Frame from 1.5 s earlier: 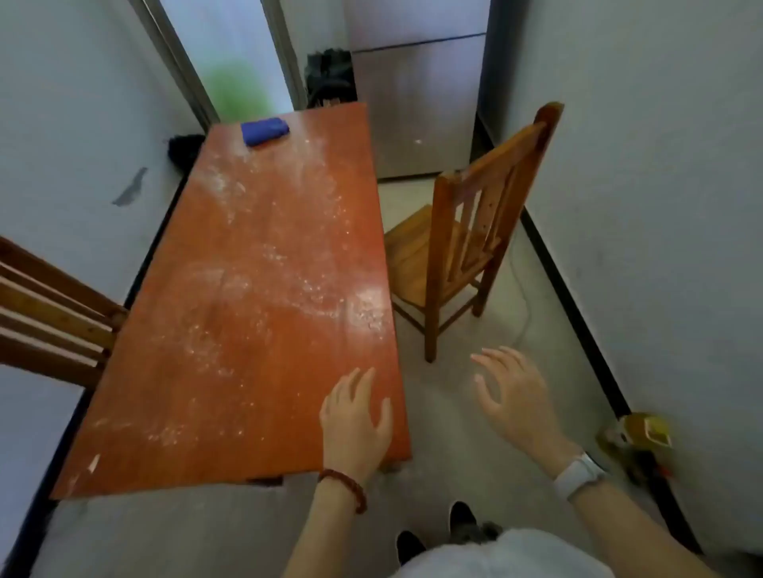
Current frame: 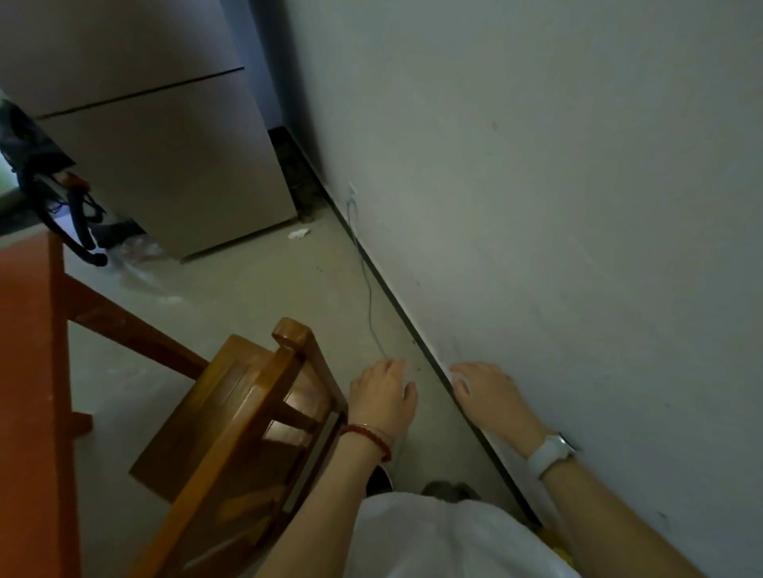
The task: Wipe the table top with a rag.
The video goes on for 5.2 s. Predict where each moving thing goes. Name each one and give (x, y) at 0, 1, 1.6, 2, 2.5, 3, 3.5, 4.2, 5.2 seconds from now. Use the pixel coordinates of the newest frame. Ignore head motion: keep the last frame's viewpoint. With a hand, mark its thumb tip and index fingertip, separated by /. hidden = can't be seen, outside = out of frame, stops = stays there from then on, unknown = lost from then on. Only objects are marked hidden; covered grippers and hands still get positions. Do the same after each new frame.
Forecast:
left hand: (411, 376)/(405, 356) (340, 200)/(332, 204) (216, 185)/(210, 190) (146, 170)/(139, 179) (35, 224)/(25, 236) outside outside outside (19, 320)/(1, 350)
right hand: (452, 375)/(450, 371) (376, 198)/(374, 202) (245, 163)/(244, 171) (168, 153)/(165, 163) (63, 197)/(59, 210) outside outside outside outside

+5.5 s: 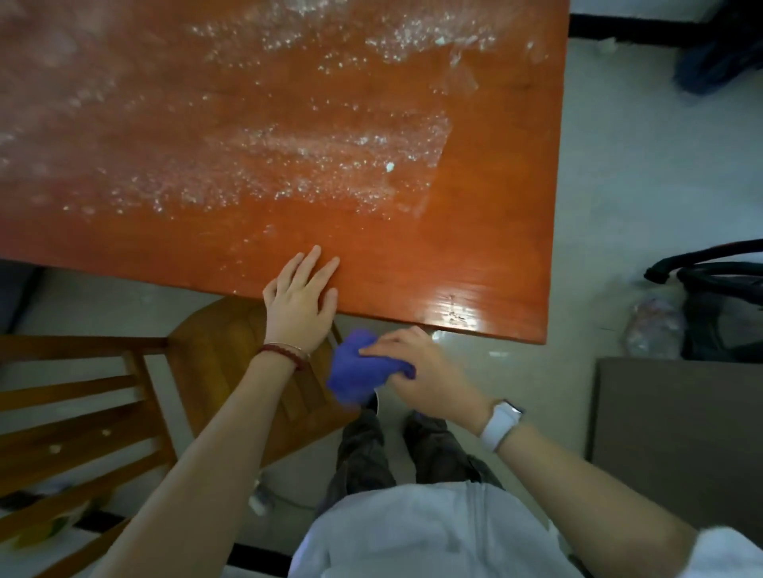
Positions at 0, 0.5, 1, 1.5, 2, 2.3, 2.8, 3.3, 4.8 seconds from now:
blue cleaning rag: (361, 369) (483, 187) (431, 151) (271, 186) (313, 146) (194, 311) (205, 370) (439, 187) outside
left hand: (333, 286)/(334, 255) (265, 249)/(256, 219) (213, 240)/(205, 212) (210, 242)/(208, 219) (179, 235)/(182, 215) (153, 257)/(148, 230) (154, 257)/(144, 229) (315, 224)/(310, 192) (386, 30)/(377, 21)
right hand: (389, 370)/(361, 349) (451, 208)/(481, 170) (428, 159)/(444, 132) (280, 207)/(266, 179) (301, 176)/(303, 148) (209, 300)/(174, 289) (213, 336)/(195, 330) (462, 197)/(477, 141) outside

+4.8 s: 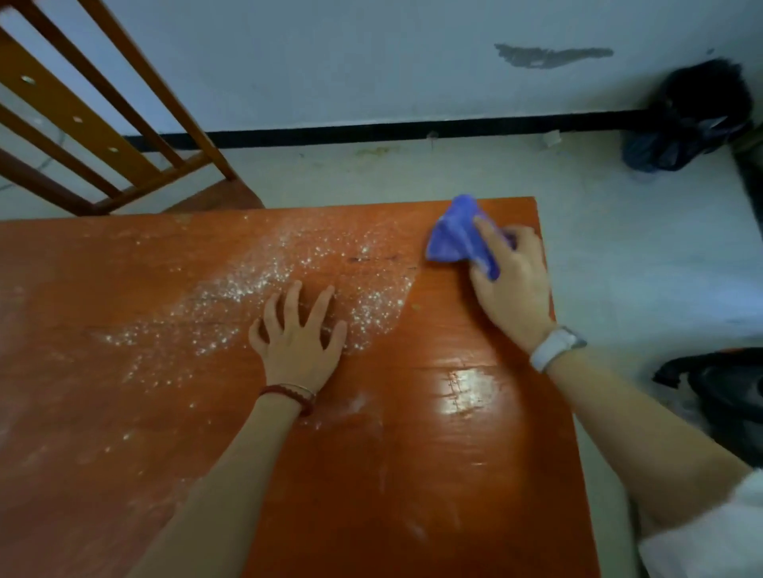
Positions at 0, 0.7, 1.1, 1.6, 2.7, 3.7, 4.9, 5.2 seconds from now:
blue cleaning rag: (465, 237) (400, 241) (451, 187) (280, 264) (351, 161) (551, 187) (470, 254) (517, 202)
left hand: (342, 322)/(329, 291) (303, 305)/(305, 280) (299, 313)/(288, 283) (243, 304)/(239, 273) (214, 317)/(204, 290) (372, 315)/(360, 278) (412, 344)/(389, 301) (406, 341)/(391, 301)
right hand: (478, 253)/(483, 210) (416, 263)/(417, 224) (458, 201)/(467, 166) (303, 284)/(290, 242) (358, 184)/(368, 144) (547, 212)/(577, 174) (491, 259)/(477, 229) (520, 231)/(534, 192)

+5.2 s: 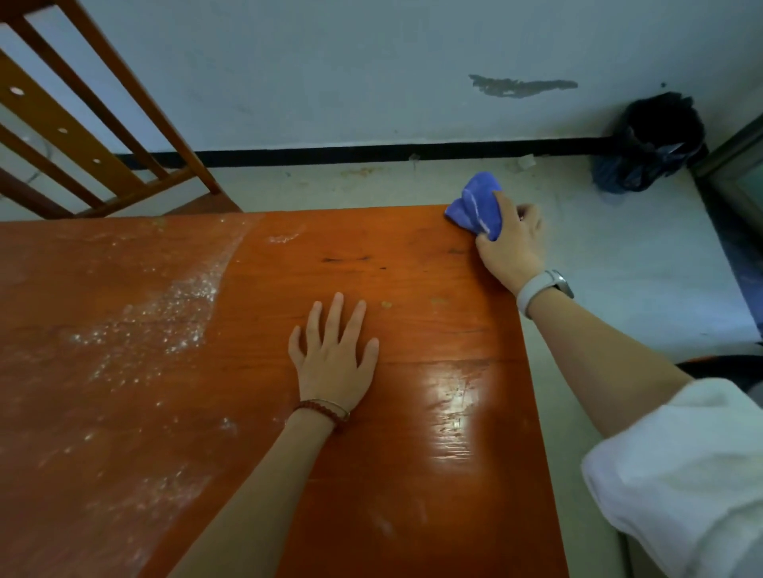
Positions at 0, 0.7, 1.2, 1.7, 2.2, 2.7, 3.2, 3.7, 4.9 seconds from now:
blue cleaning rag: (479, 206) (359, 474) outside (296, 350) outside outside outside outside outside
left hand: (374, 336)/(361, 298) (261, 511)/(246, 468) outside outside outside outside outside outside outside
right hand: (483, 233)/(495, 197) (375, 501)/(355, 457) outside (309, 383)/(321, 334) outside/(53, 576) outside unknown

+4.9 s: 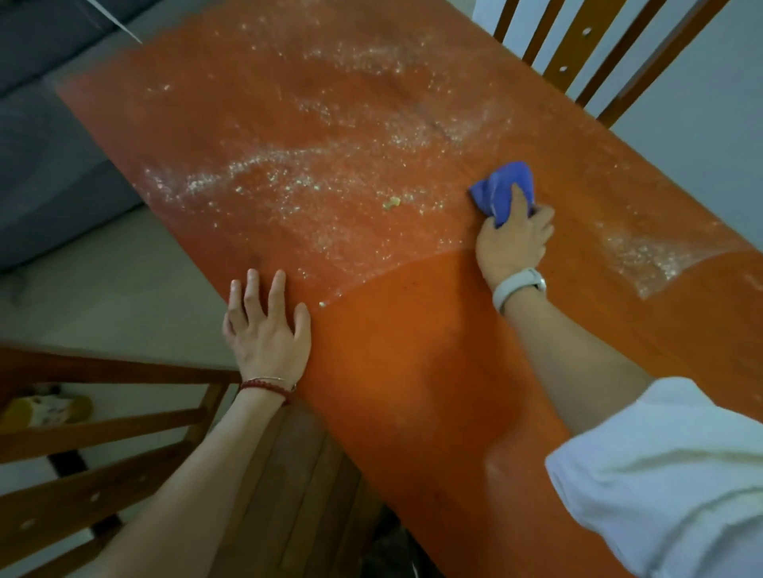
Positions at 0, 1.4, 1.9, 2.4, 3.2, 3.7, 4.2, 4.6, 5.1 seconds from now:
blue cleaning rag: (504, 192) (474, 133) (235, 233) (310, 286) (346, 87) (161, 203) (262, 402) outside outside
left hand: (301, 304)/(279, 271) (244, 256)/(207, 232) unknown
right hand: (496, 221)/(521, 187) (463, 155)/(489, 124) (256, 261)/(237, 220) (332, 289)/(302, 259) (346, 114)/(356, 80) (187, 213)/(157, 188) (279, 401)/(262, 393) outside outside

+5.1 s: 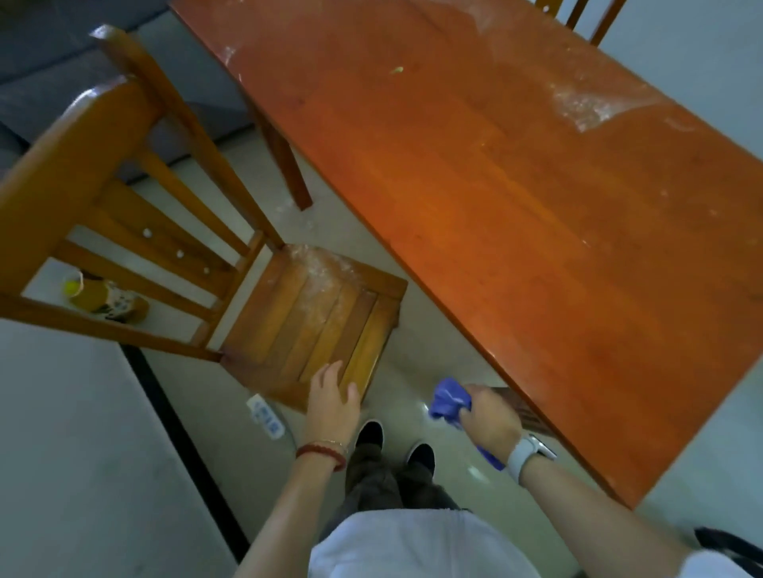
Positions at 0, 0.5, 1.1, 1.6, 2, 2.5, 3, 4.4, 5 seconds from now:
blue cleaning rag: (454, 406) (332, 446) (160, 509) (80, 505) outside outside outside outside (202, 13)
left hand: (352, 379)/(339, 358) (236, 452)/(239, 428) (154, 465)/(154, 476) (45, 475)/(55, 472) outside outside outside outside (220, 2)/outside
right hand: (462, 408)/(455, 388) (336, 438)/(346, 419) (172, 530)/(167, 496) (105, 512)/(95, 476) outside outside outside outside outside/(233, 27)

